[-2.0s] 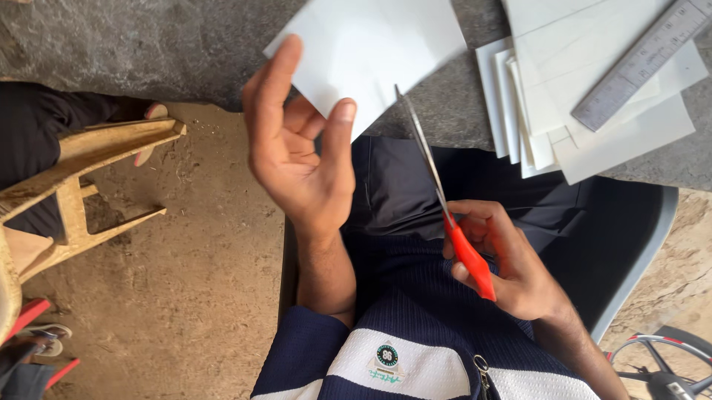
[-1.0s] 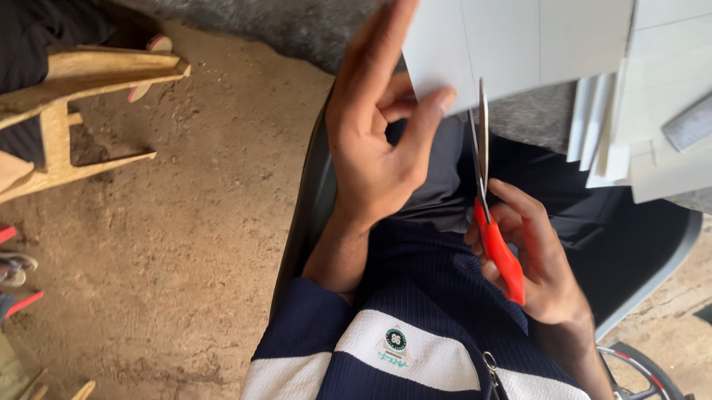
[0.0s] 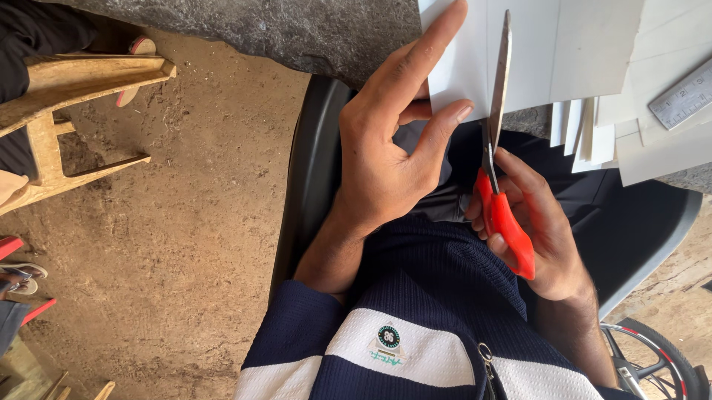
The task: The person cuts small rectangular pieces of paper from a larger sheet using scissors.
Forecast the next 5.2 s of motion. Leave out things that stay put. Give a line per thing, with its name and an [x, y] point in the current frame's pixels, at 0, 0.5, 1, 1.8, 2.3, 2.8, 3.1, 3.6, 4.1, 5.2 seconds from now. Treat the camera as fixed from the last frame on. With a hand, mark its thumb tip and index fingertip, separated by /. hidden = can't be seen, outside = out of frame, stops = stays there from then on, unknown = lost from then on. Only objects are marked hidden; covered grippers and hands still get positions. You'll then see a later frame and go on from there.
red-handled scissors: [492, 163] [492, 161] [491, 161] [490, 159] [492, 157] [497, 154] [499, 154] [499, 153] [503, 155] [512, 147]
short white paper sheet: [528, 50] [536, 53] [533, 53] [533, 54] [542, 53] [549, 64] [553, 65] [556, 66] [566, 71] [569, 77]
left hand: [467, 103]/[450, 31] [470, 102]/[447, 39] [467, 100]/[444, 38] [468, 101]/[445, 38] [474, 106]/[452, 49] [483, 125]/[475, 56] [486, 125]/[479, 55] [483, 124]/[473, 60] [485, 132]/[480, 67] [494, 139]/[489, 70]
right hand: [488, 238]/[501, 152] [488, 237]/[503, 151] [487, 235]/[496, 151] [481, 236]/[495, 154] [485, 233]/[499, 149] [498, 232]/[499, 156] [495, 233]/[500, 156] [491, 231]/[501, 157] [494, 224]/[503, 152] [501, 216]/[512, 144]

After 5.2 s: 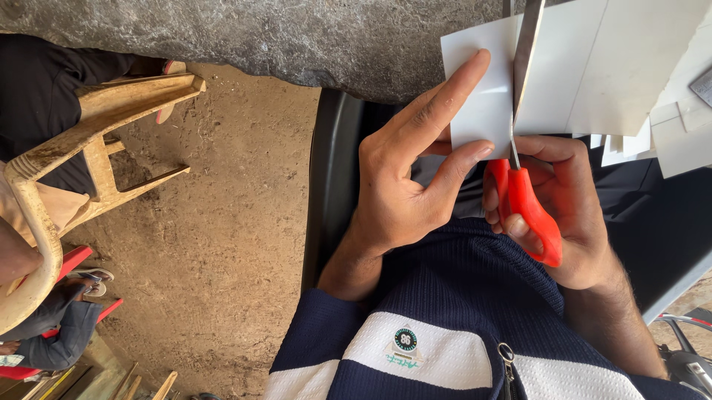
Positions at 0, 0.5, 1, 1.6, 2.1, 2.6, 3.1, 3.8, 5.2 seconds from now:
red-handled scissors: [514, 147] [513, 146] [511, 145] [536, 131] [638, 148] [645, 150] [637, 144] [635, 143] [624, 148]
short white paper sheet: [562, 73] [561, 72] [560, 71] [599, 53] [599, 53] [599, 53] [599, 53] [599, 53] [596, 94]
small white paper rectangle: hidden hidden hidden [464, 80] [482, 78] [531, 106] [544, 103] [551, 53] hidden
left hand: [488, 143]/[470, 76] [487, 143]/[469, 78] [484, 141]/[469, 78] [478, 135]/[458, 65] [489, 125]/[458, 42] [524, 139]/[502, 27] [526, 136]/[562, 7] [558, 165]/[550, 12] [512, 109]/[515, 39]
right hand: [504, 220]/[515, 142] [503, 223]/[517, 144] [501, 220]/[517, 144] [521, 226]/[541, 147] [619, 265]/[632, 182] [634, 262]/[640, 172] [623, 257]/[631, 176] [622, 253]/[625, 175] [605, 253]/[613, 165]

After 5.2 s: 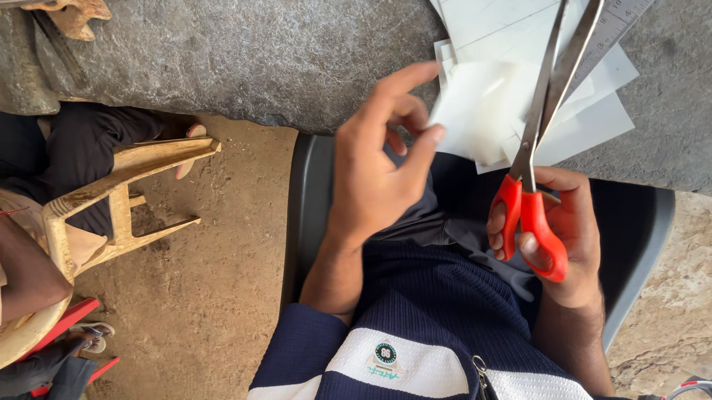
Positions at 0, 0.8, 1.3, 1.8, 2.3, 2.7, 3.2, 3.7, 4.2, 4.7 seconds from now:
red-handled scissors: [525, 156] [430, 212] [446, 179] [448, 171] [451, 164] stops
short white paper sheet: [481, 111] [328, 69] [391, 72] [404, 78] [424, 90] [424, 91] [427, 92] [425, 95] stops
left hand: [433, 127]/[415, 76] [305, 99]/[298, 82] [377, 123]/[355, 79] [394, 130]/[365, 77] [396, 132]/[369, 88] [397, 132]/[370, 90] [403, 130]/[379, 85] [404, 123]/[378, 89] stops
right hand: [519, 236]/[527, 172] [442, 274]/[442, 212] [442, 241]/[453, 176] [441, 239]/[456, 162] [441, 233]/[460, 155] [439, 232]/[460, 153] [443, 230]/[462, 152] [445, 231]/[458, 155] stops

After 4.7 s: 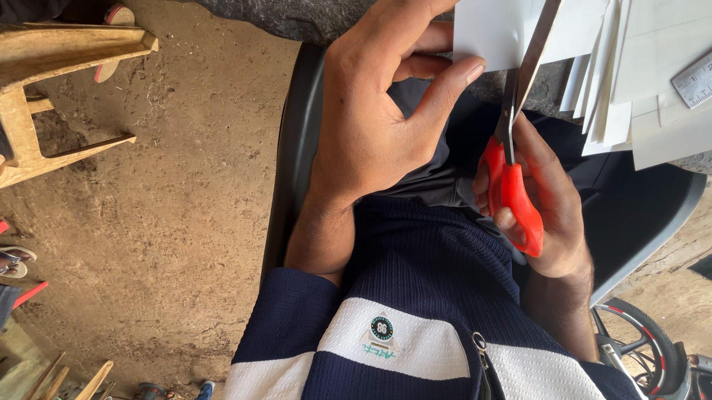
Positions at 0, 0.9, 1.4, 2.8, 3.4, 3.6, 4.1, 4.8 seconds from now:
red-handled scissors: [507, 124] [511, 124] [507, 123] [528, 129] stops
short white paper sheet: [526, 30] [538, 31] [534, 29] [563, 45] [578, 48] [579, 46] [581, 45] [593, 30]
left hand: [476, 56]/[461, 0] [481, 55]/outside [477, 56]/outside [472, 110]/[501, 26] [476, 110]/[503, 24] [479, 109]/[507, 19] [481, 112]/[511, 22] [501, 103]/[530, 9]
right hand: [493, 216]/[510, 115] [489, 211]/[514, 115] [484, 206]/[513, 117] [519, 220]/[531, 137] [519, 221]/[540, 141] [517, 218]/[538, 137] [510, 214]/[534, 140] [505, 218]/[529, 142]

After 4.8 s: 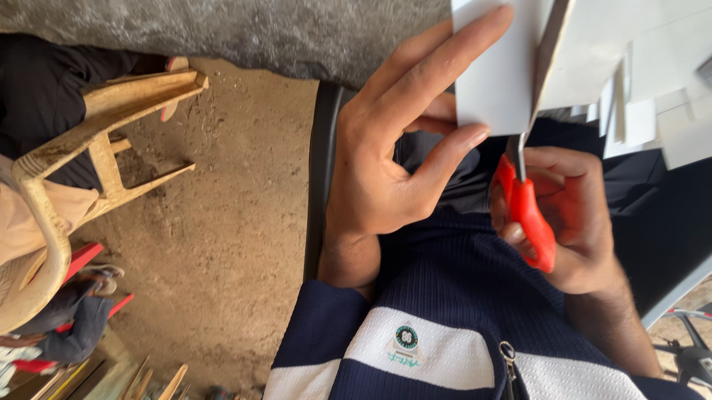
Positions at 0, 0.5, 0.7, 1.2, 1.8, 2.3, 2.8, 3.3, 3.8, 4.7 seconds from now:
red-handled scissors: [520, 147] [511, 145] [509, 146] [503, 148] [511, 144] [512, 145] [508, 144] [505, 143] [501, 137] [509, 134]
short white paper sheet: [543, 56] [526, 50] [523, 51] [519, 71] [527, 80] [528, 79] [524, 79] [521, 75] [513, 75] [524, 90]
left hand: [474, 127]/[471, 49] [471, 137]/[464, 56] [470, 139]/[461, 56] [469, 146]/[468, 70] [472, 153]/[476, 79] [471, 155]/[474, 77] [470, 155]/[468, 79] [468, 154]/[466, 78] [468, 152]/[462, 77] [467, 165]/[474, 87]
right hand: [503, 234]/[523, 156] [494, 231]/[512, 161] [495, 231]/[513, 160] [494, 233]/[507, 158] [505, 232]/[515, 150] [502, 232]/[517, 148] [497, 227]/[513, 148] [496, 222]/[515, 145] [487, 219]/[506, 147] [495, 213]/[509, 139]

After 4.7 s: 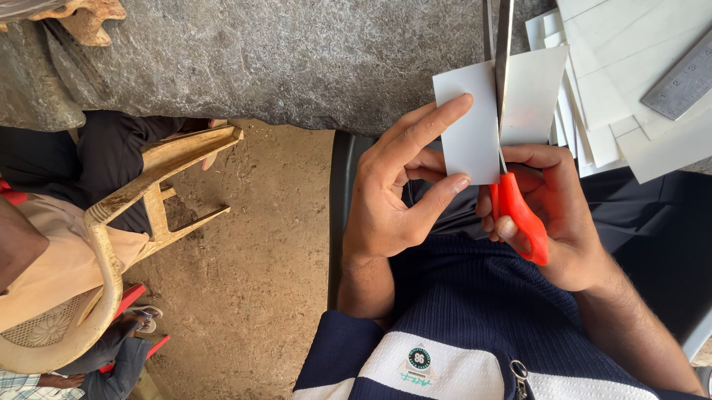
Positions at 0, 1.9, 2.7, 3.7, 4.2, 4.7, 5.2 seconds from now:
red-handled scissors: [502, 150] [552, 247] [704, 126] outside outside [637, 138] [541, 177]
long lined paper strip: hidden hidden hidden hidden [455, 8] [319, 75] [368, 71]
left hand: [463, 178]/[457, 111] [515, 152]/[487, 59] [558, 253]/[469, 96] unknown
right hand: [495, 221]/[503, 155] [544, 315]/[538, 229] [690, 265]/[658, 184] [650, 198]/outside [623, 205]/outside [549, 237]/[621, 160] [500, 275]/[551, 184]

